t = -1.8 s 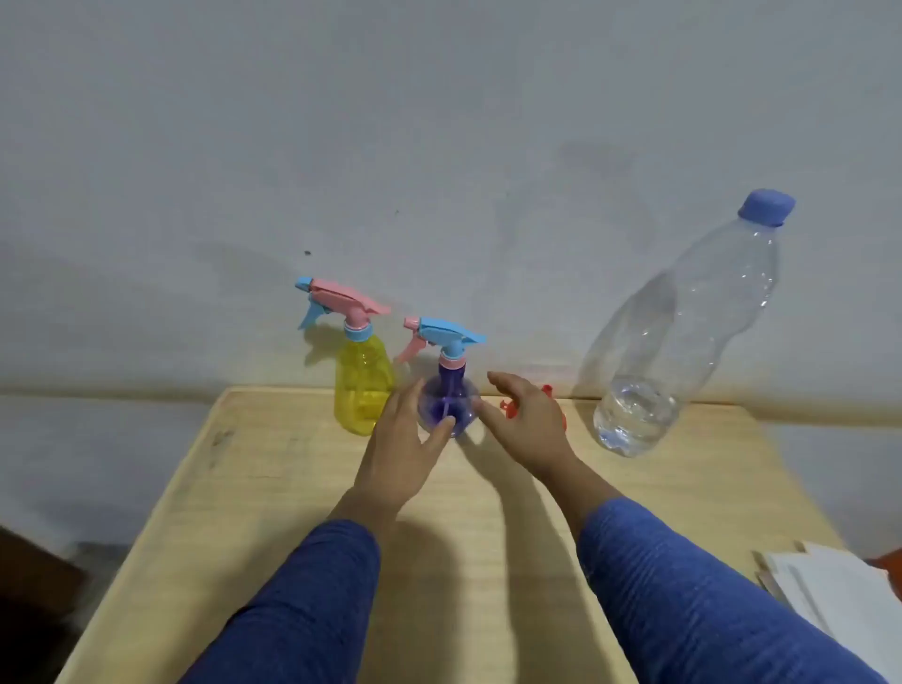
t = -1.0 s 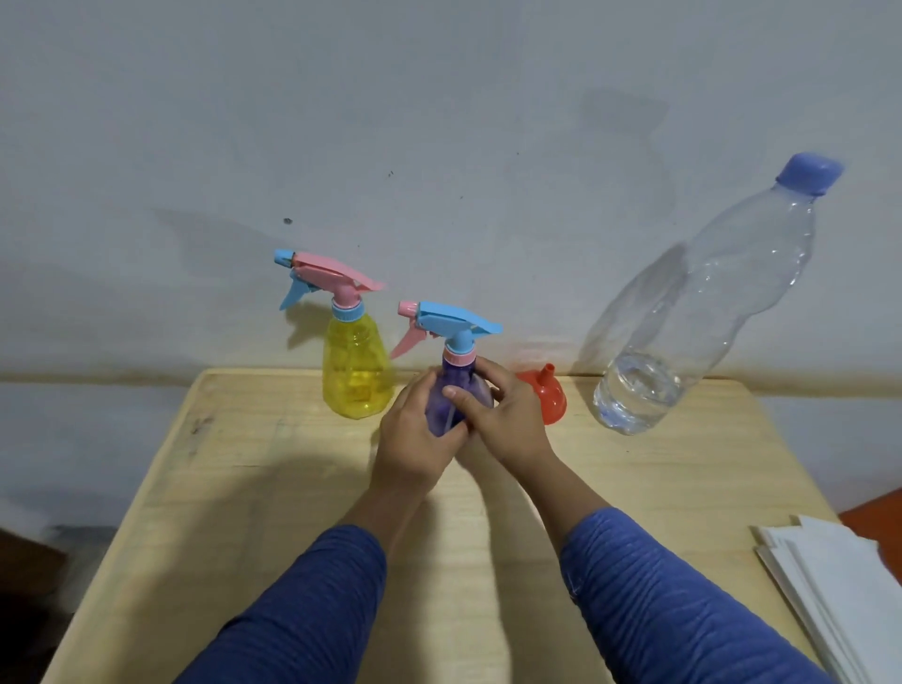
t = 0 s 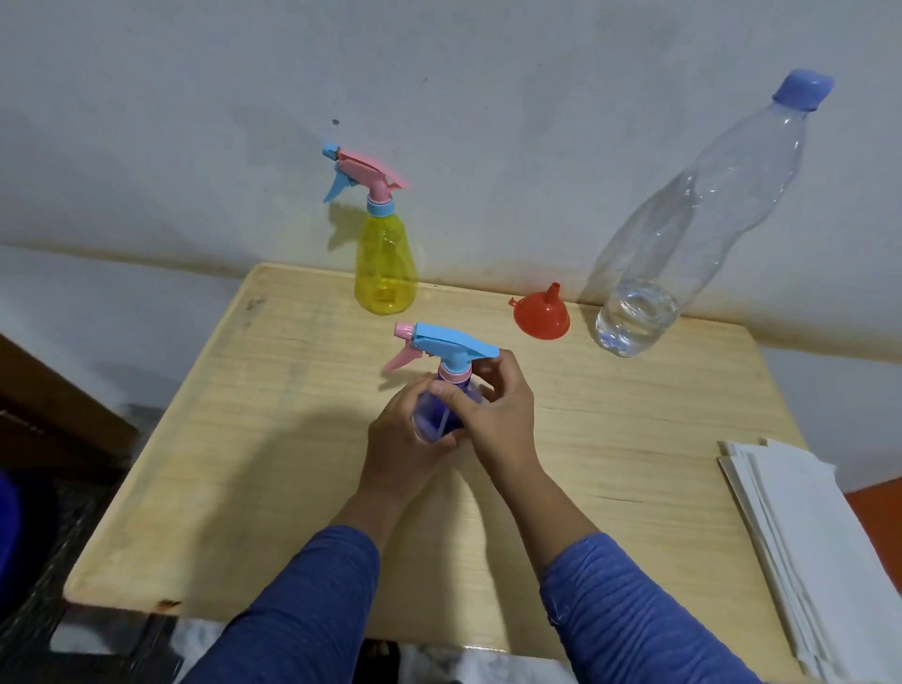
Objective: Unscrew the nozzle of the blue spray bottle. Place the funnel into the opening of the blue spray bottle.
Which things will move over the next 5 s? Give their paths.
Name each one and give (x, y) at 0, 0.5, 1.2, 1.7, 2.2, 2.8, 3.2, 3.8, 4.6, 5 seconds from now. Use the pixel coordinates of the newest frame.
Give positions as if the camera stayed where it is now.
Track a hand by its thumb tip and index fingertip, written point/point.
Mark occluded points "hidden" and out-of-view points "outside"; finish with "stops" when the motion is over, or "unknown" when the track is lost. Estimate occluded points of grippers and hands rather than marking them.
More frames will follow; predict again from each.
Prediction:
blue spray bottle body: (441, 413) (443, 417) (438, 413) (442, 412) (443, 412) (450, 409) (452, 405) stops
blue spray nozzle with pink trigger: (447, 346) (450, 355) (460, 358) (466, 355) (467, 351) (447, 314) (408, 157) (501, 368) stops
red funnel: (541, 313) (541, 313) (541, 313) (541, 313) (541, 313) (541, 313) (541, 313) (541, 313) (536, 311) (518, 299)
right hand: (432, 384)/(463, 355) (438, 384)/(466, 359) (448, 385)/(451, 342) (454, 383)/(458, 337) (452, 379)/(451, 360) (444, 345)/(452, 319) (426, 203)/(449, 181) (510, 380)/(522, 379) (542, 296)/(571, 286) (527, 283)/(534, 273)

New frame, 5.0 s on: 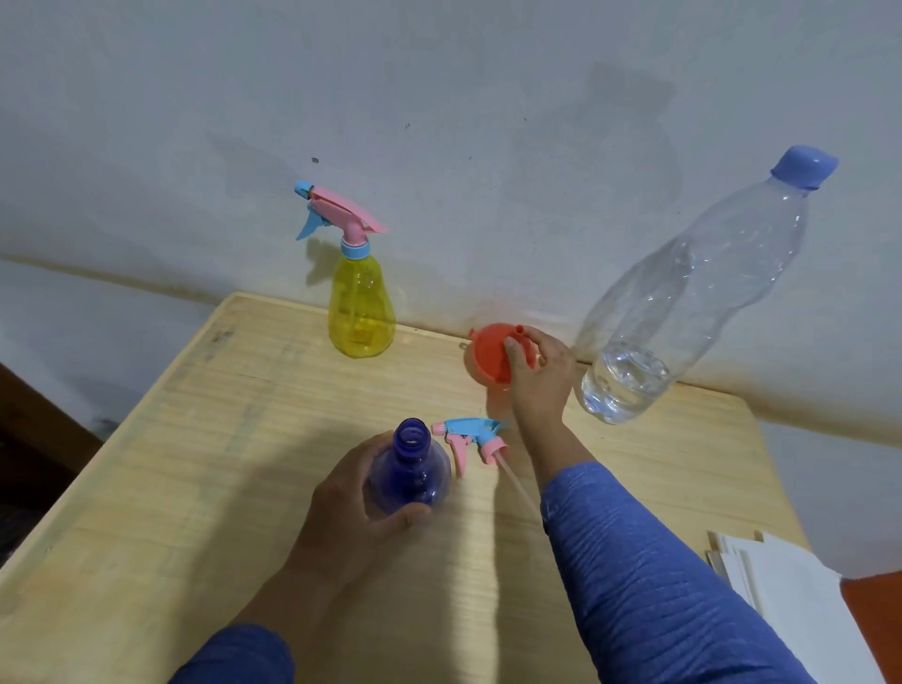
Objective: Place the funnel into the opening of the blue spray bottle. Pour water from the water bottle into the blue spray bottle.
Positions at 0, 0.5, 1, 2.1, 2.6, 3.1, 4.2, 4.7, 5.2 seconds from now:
red funnel: (499, 353) (477, 401) (445, 362) (404, 414) (406, 402) stops
clear plastic water bottle: (708, 286) (708, 286) (708, 286) (708, 286) (708, 286) (708, 286) (708, 296) (705, 354) (717, 468)
blue bottle cap: (805, 166) (805, 166) (805, 166) (805, 166) (805, 166) (805, 166) (811, 163) (847, 190) outside
left hand: (432, 509)/(404, 440) (435, 507)/(408, 436) (432, 508)/(404, 438) (426, 509)/(403, 437) (348, 486)/(324, 426) (363, 293)/(346, 272) (793, 264)/(754, 177) (819, 311)/(770, 194) (849, 451)/(788, 294)
right hand: (507, 338)/(516, 327) (475, 375)/(476, 362) (463, 361)/(476, 322) (401, 467)/(407, 430) (506, 425)/(519, 414) (564, 332)/(589, 341) (793, 180)/(791, 158) (831, 202)/(815, 185) (859, 291)/(892, 282)

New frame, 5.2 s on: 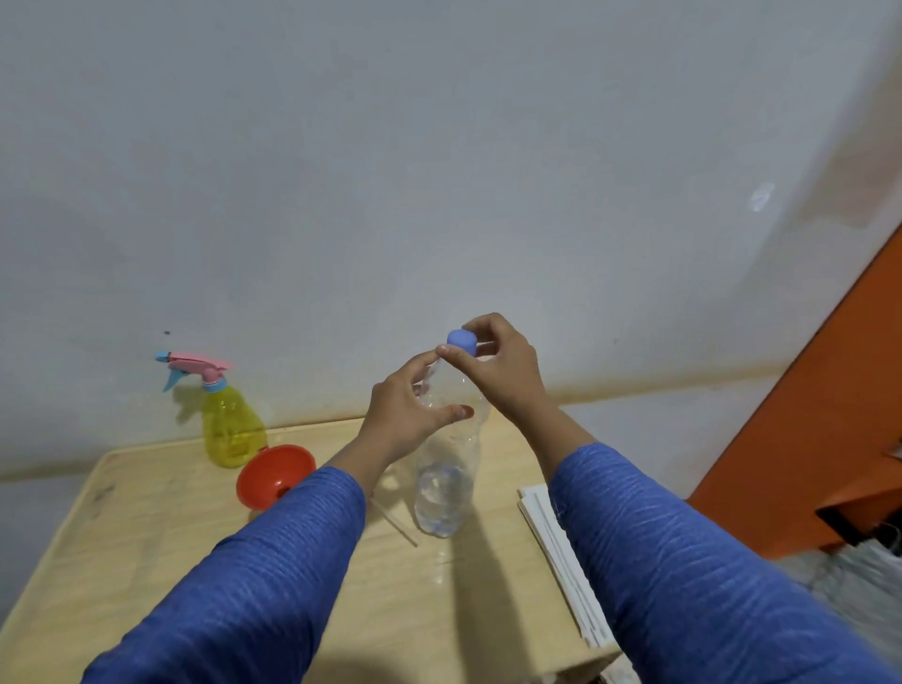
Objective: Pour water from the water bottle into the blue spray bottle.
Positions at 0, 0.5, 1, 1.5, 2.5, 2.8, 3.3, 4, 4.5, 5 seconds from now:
clear plastic water bottle: (451, 440) (451, 439) (453, 441) (452, 437) (462, 430) (456, 431) (444, 427) (408, 441) (414, 436) (409, 421)
blue bottle cap: (462, 341) (461, 344) (462, 341) (459, 334) (493, 522) stops
left hand: (473, 409)/(440, 346) (475, 413)/(442, 352) (473, 414)/(442, 352) (471, 412)/(437, 348) (482, 414)/(441, 351) (467, 417)/(417, 364) (322, 548)/(255, 555) (317, 539)/(270, 525) stops
right hand: (441, 344)/(462, 334) (448, 350)/(444, 330) (445, 352)/(447, 322) (456, 338)/(439, 315) (496, 534)/(491, 523) (464, 488)/(482, 433) (417, 452)/(430, 403) (387, 464)/(365, 386) (402, 464)/(361, 403) (399, 452)/(349, 398)

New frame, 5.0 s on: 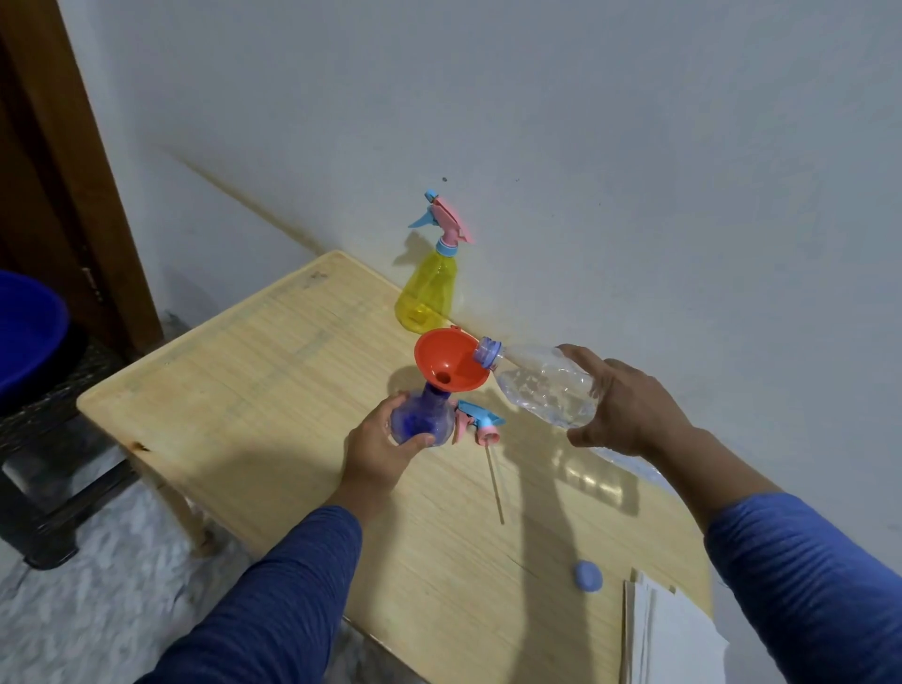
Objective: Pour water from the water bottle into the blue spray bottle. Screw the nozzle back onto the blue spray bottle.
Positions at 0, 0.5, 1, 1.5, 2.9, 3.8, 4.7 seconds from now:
red funnel: (451, 360) (451, 360) (451, 360) (451, 360) (451, 360) (451, 360) (478, 337)
clear plastic water bottle: (599, 410) (623, 404) (626, 406) (632, 405) (681, 449) (696, 455) (696, 455)
right hand: (566, 431)/(558, 343) (580, 426)/(567, 338) (579, 427)/(567, 339) (586, 425)/(569, 338) (643, 431)/(745, 409) (527, 431)/(567, 405) (513, 344)/(508, 335)

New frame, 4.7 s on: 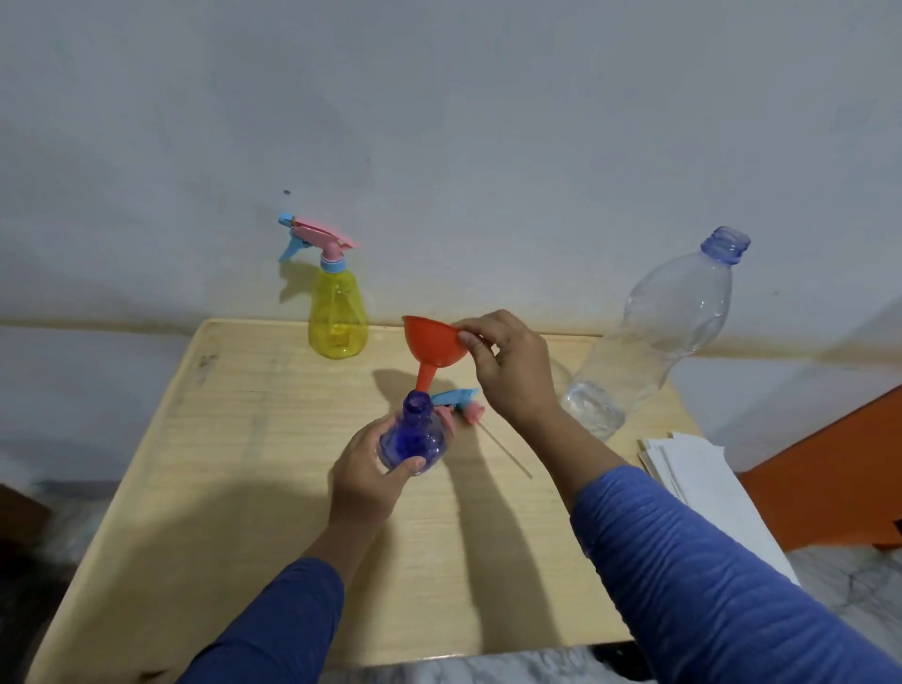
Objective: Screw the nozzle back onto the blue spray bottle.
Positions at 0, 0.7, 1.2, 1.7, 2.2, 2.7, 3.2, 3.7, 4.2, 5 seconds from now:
blue spray nozzle with pink trigger: (455, 401) (455, 401) (455, 401) (456, 366) (437, 241) (418, 272) (417, 378) (410, 378) (414, 374) (427, 378)
red funnel: (433, 346) (503, 364) stops
right hand: (466, 333)/(455, 326) (532, 352)/(520, 351) (492, 371)/(506, 348) (465, 375)/(475, 366) (421, 274)/(449, 261) (407, 306)/(428, 283) (405, 400)/(409, 385) (397, 403)/(404, 394) (387, 408)/(416, 385) (401, 410)/(411, 387)

